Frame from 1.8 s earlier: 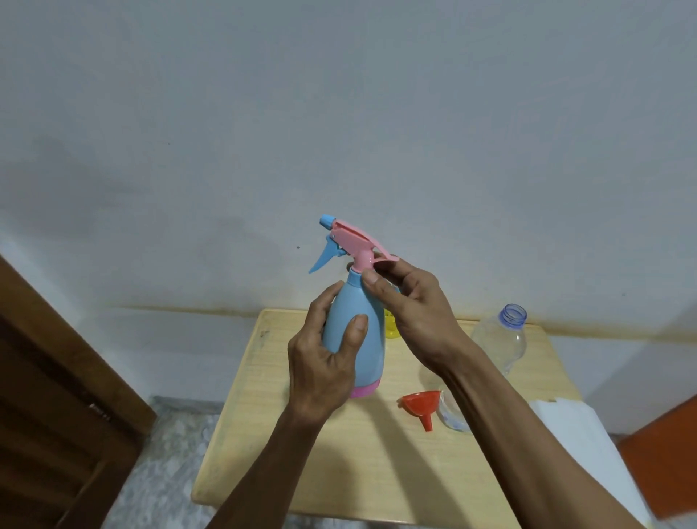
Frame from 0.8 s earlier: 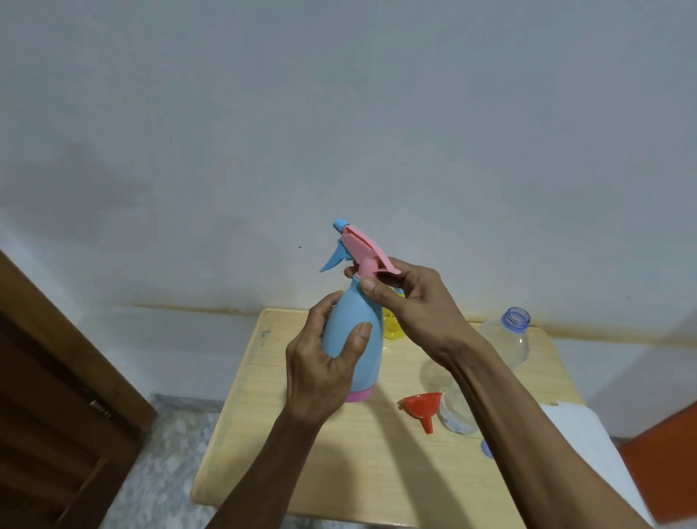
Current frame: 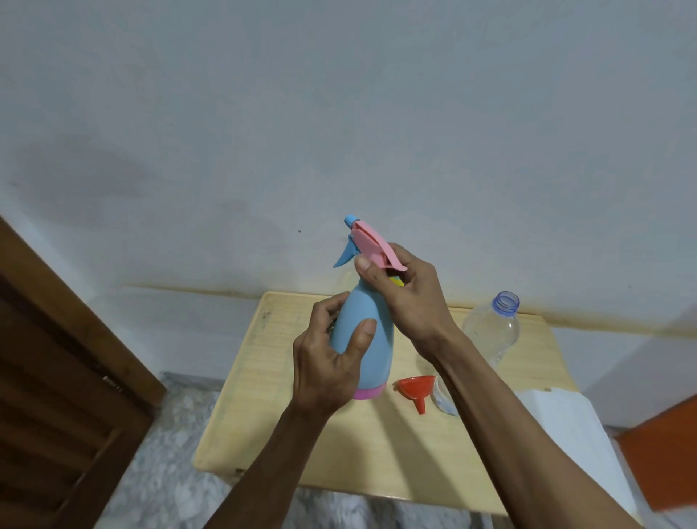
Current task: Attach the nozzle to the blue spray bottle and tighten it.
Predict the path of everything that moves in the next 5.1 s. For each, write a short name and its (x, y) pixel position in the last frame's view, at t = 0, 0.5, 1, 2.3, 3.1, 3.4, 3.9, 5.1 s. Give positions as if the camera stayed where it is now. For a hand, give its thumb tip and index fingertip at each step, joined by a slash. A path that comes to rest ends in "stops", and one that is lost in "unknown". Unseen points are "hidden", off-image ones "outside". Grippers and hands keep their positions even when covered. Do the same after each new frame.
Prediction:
blue spray bottle: (366, 330) (379, 404) (374, 506) outside outside outside (332, 507) (321, 291)
left hand: (367, 321)/(346, 298) (359, 387)/(359, 366) (297, 420)/(284, 393) (282, 470)/(267, 445) (255, 478)/(241, 450) (245, 482)/(232, 452) outside/(336, 452) (332, 292)/(319, 281)
right hand: (358, 256)/(354, 248) (371, 307)/(359, 321) (372, 396)/(370, 418) (365, 484)/(367, 494) (320, 495)/(323, 520) (305, 492)/(308, 521) (319, 414)/(315, 427) (320, 266)/(324, 259)

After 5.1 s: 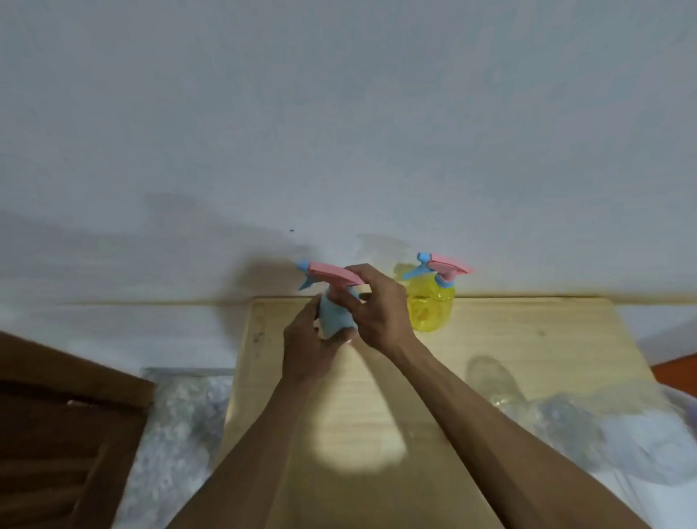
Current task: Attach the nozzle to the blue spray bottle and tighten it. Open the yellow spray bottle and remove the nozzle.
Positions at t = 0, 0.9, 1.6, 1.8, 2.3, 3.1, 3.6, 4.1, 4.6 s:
yellow spray bottle: (429, 305) (429, 305) (429, 305) (429, 305) (418, 315) (441, 489) outside outside (439, 521)
pink and blue spray nozzle with tube: (443, 267) (443, 267) (443, 267) (443, 267) (444, 266) (465, 391) (517, 446) (510, 440) (497, 453)
left hand: (355, 325)/(330, 300) (352, 319)/(327, 296) (396, 362)/(372, 335) (430, 332)/(398, 296) (443, 321)/(420, 299) (453, 524)/(419, 436) outside/(438, 485) outside/(405, 474) outside/(405, 464)
right hand: (334, 289)/(339, 275) (336, 286)/(345, 266) (443, 305)/(470, 290) (439, 284)/(472, 266) (441, 277)/(454, 270) (467, 429)/(470, 414) (504, 490)/(500, 453) (485, 489)/(469, 462) (463, 498)/(473, 444)

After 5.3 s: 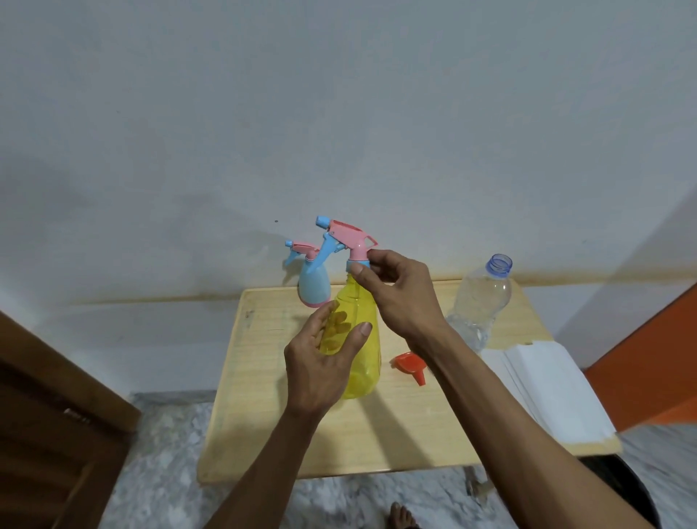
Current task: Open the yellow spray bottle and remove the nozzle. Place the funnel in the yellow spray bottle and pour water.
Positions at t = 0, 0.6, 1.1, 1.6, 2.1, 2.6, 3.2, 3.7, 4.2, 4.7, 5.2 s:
yellow spray bottle: (356, 338) (311, 360) (330, 360) (334, 365) (335, 372) (335, 370) (335, 371) (335, 371) (334, 376) (342, 376) (342, 376)
pink and blue spray nozzle with tube: (348, 237) (420, 207) (366, 320) (360, 335) (366, 338) stops
red funnel: (411, 364) (411, 364) (411, 364) (411, 364) (411, 364) (410, 353) (386, 298) (342, 317) (335, 329) stops
left hand: (364, 324)/(336, 302) (320, 359)/(294, 335) (342, 361)/(319, 334) (348, 360)/(323, 338) (347, 370)/(324, 343) (346, 373)/(323, 346) (347, 371)/(322, 346) (348, 367)/(324, 347) (348, 367)/(328, 350) (308, 363)/(290, 335) (372, 331)/(315, 309)
right hand: (353, 263)/(360, 256) (413, 230)/(421, 226) (372, 333)/(375, 337) (367, 340)/(377, 342) (377, 331)/(385, 322) (402, 355)/(411, 351) (386, 315)/(394, 314) (349, 339)/(357, 329) (349, 352)/(352, 333) (421, 330)/(434, 331) (444, 312)/(518, 286)

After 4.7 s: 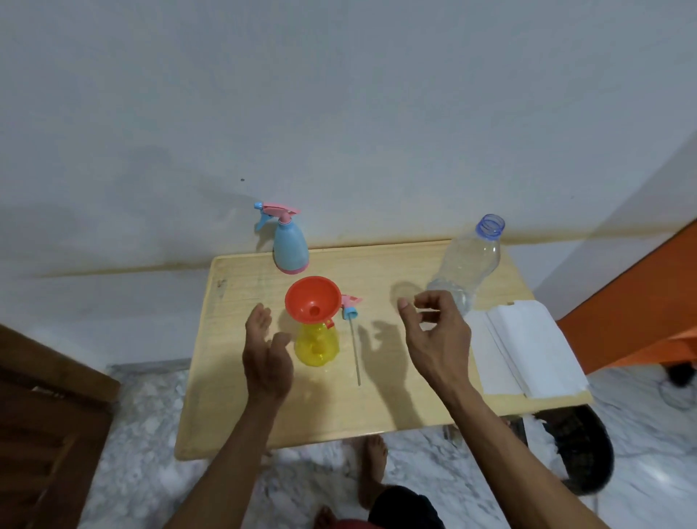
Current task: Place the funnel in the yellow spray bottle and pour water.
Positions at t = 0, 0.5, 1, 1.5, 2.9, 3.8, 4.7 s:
clear plastic water bottle: (466, 265) (462, 280) (442, 263) (422, 252) (426, 283) stops
left hand: (285, 338)/(264, 307) (352, 302)/(290, 280) (347, 304)/(291, 281) (350, 303)/(292, 279) (346, 310)/(296, 277) stops
right hand: (405, 299)/(419, 300) (430, 279)/(509, 249) (418, 269)/(467, 220) (399, 276)/(420, 181) (396, 305)/(358, 252) stops

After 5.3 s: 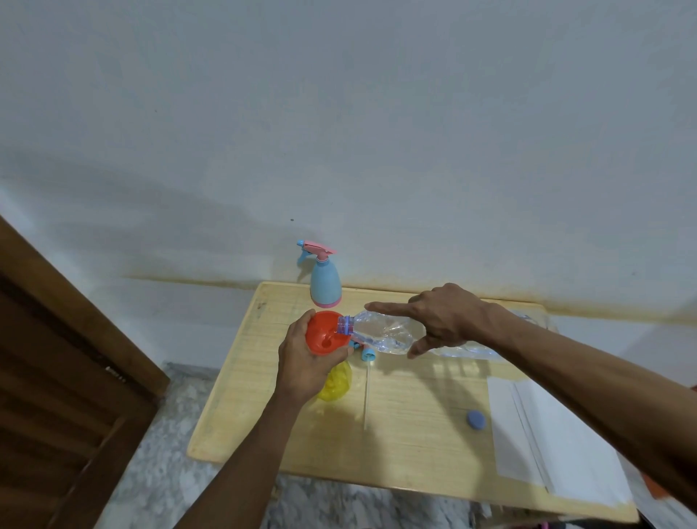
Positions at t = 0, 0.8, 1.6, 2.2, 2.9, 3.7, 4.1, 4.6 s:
red funnel: (327, 333) (327, 333) (327, 333) (325, 332) (338, 313) (410, 368) (410, 377) (411, 378)
clear plastic water bottle: (430, 335) (417, 338) (469, 330) (471, 333) (472, 335) (480, 326) stops
left hand: (352, 347)/(315, 309) (350, 349)/(312, 309) (351, 350)/(312, 310) (353, 349)/(306, 318) (361, 337)/(314, 299) (424, 392)/(401, 361) (420, 394)/(403, 363) (423, 400)/(402, 355)
right hand: (402, 350)/(368, 295) (385, 343)/(387, 272) (443, 329)/(509, 296) (445, 336)/(513, 305) (445, 338)/(512, 305) stops

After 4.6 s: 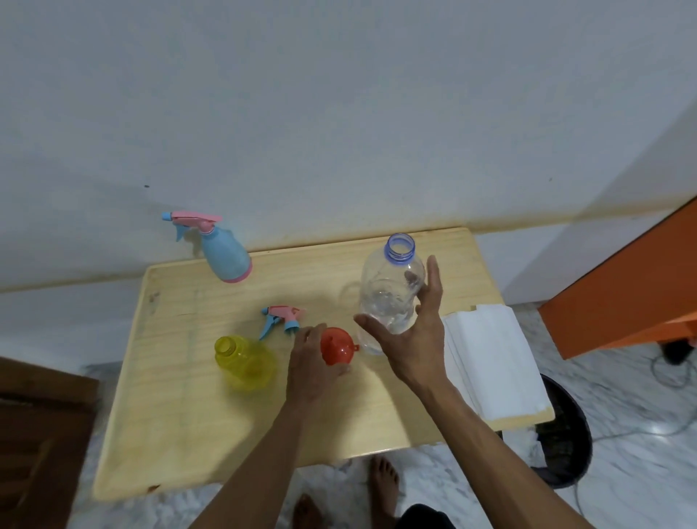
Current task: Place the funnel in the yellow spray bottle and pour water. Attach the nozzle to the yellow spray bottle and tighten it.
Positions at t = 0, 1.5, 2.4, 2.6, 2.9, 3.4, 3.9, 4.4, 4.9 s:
yellow spray bottle: (246, 362) (237, 363) (181, 375) (179, 383) (176, 388) (186, 383) (187, 378) (184, 372) (174, 372)
pink and blue spray nozzle with tube: (282, 315) (272, 315) (218, 147) (69, 1) (102, 126) (151, 278) (149, 268) (117, 239) (136, 232)
red funnel: (337, 347) (318, 360) stops
clear plastic water bottle: (390, 292) (321, 350) stops
left hand: (352, 368)/(324, 324) (253, 376)/(225, 342) (172, 369)/(155, 328) (160, 379)/(149, 325) (147, 384)/(143, 330) (155, 370)/(158, 320) (150, 365)/(168, 311) (137, 356)/(155, 299) (135, 352)/(143, 300)
right hand: (356, 318)/(432, 256) (274, 316)/(300, 313) (197, 176)/(210, 168) (62, 101)/(78, 63) (88, 184)/(97, 151) (145, 303)/(131, 281) (143, 307)/(149, 281) (130, 296)/(140, 275) (128, 294)/(125, 280)

